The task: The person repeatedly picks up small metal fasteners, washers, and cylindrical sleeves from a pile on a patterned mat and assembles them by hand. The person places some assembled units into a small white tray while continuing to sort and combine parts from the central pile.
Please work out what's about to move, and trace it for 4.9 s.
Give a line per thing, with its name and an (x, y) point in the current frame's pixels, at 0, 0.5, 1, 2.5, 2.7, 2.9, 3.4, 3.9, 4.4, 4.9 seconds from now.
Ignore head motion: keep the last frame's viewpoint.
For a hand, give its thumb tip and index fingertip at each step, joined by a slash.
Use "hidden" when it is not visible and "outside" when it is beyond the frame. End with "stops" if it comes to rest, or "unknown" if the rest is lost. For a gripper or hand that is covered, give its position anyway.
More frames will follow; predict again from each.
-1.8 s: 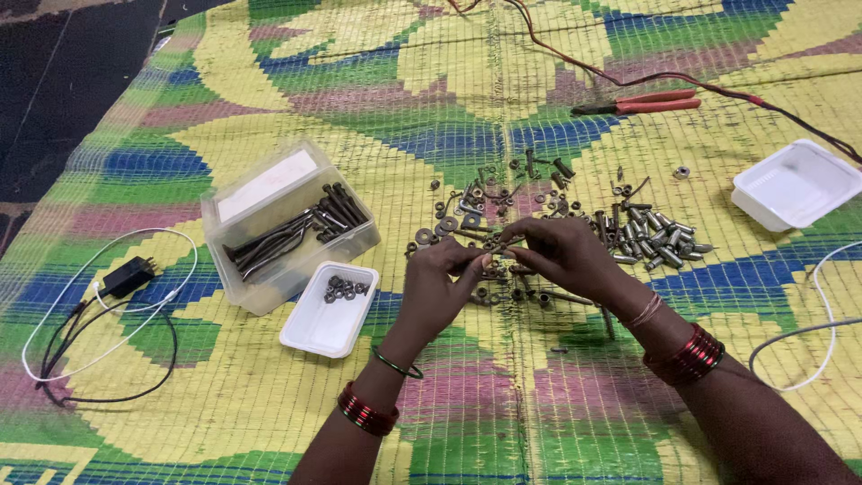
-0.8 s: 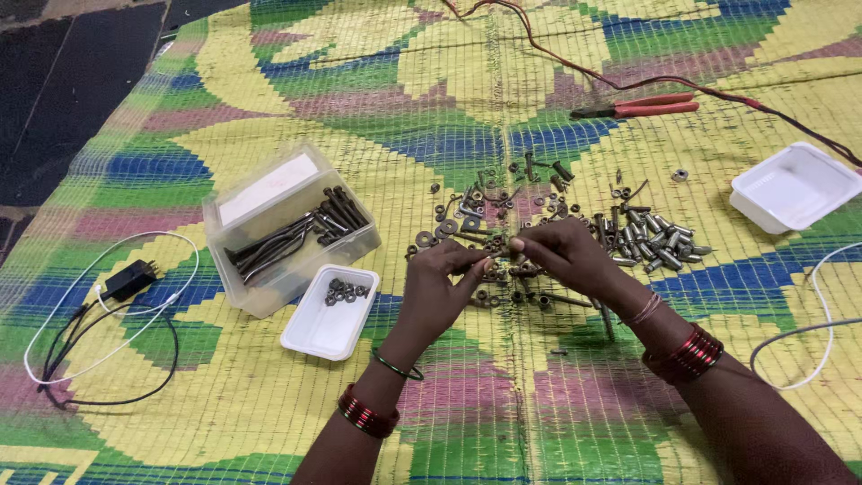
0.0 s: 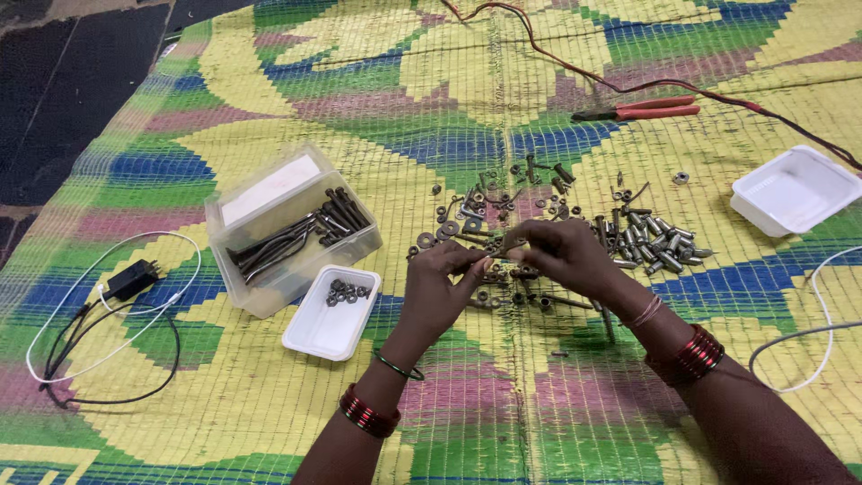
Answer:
right hand: (514, 256)/(508, 246) (510, 257)/(497, 238) (504, 249)/(512, 270) (507, 246)/(524, 284) (508, 251)/(517, 261) (497, 269)/(499, 254) (509, 247)/(513, 277) (512, 255)/(524, 289) (504, 262)/(509, 248) (503, 250)/(519, 283)

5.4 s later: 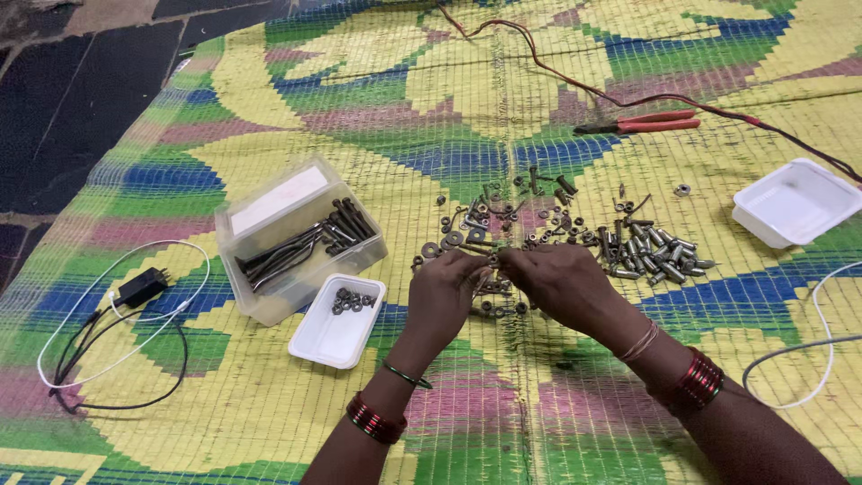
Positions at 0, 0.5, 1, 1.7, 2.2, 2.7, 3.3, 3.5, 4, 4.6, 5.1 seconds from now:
right hand: (502, 274)/(509, 263) (512, 253)/(522, 293) (500, 275)/(502, 270) (501, 279)/(505, 261) (519, 249)/(524, 282) (507, 278)/(511, 262) (504, 278)/(512, 259) (507, 271)/(508, 275) (501, 273)/(506, 258) (513, 256)/(522, 305) (500, 275)/(501, 267)

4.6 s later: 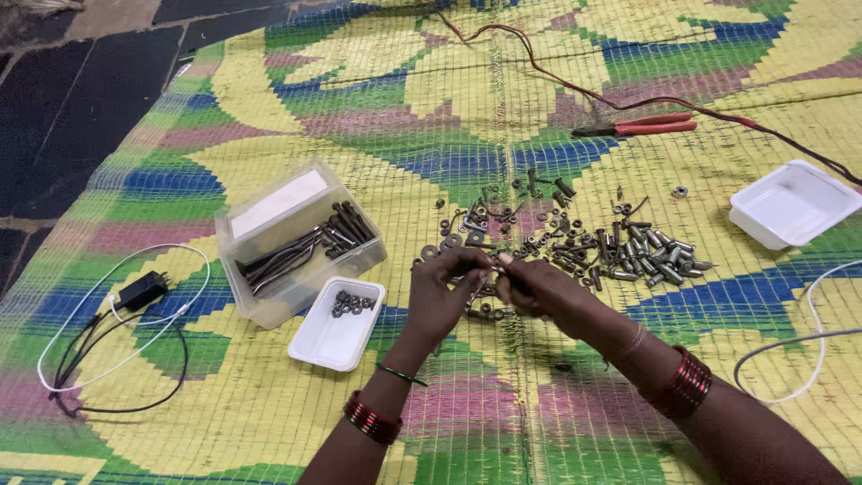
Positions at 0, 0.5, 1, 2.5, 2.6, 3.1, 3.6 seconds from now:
left hand: (484, 271)/(487, 262) (484, 270)/(486, 260) (485, 275)/(489, 263) (408, 274)/(419, 269) (405, 275)/(417, 270) (423, 281)/(413, 280) (426, 273)/(420, 273)
right hand: (510, 257)/(519, 306) (497, 276)/(498, 268) (499, 280)/(501, 280) (528, 269)/(523, 265) (525, 270)/(520, 269) (515, 272)/(515, 276) (516, 268)/(513, 266)

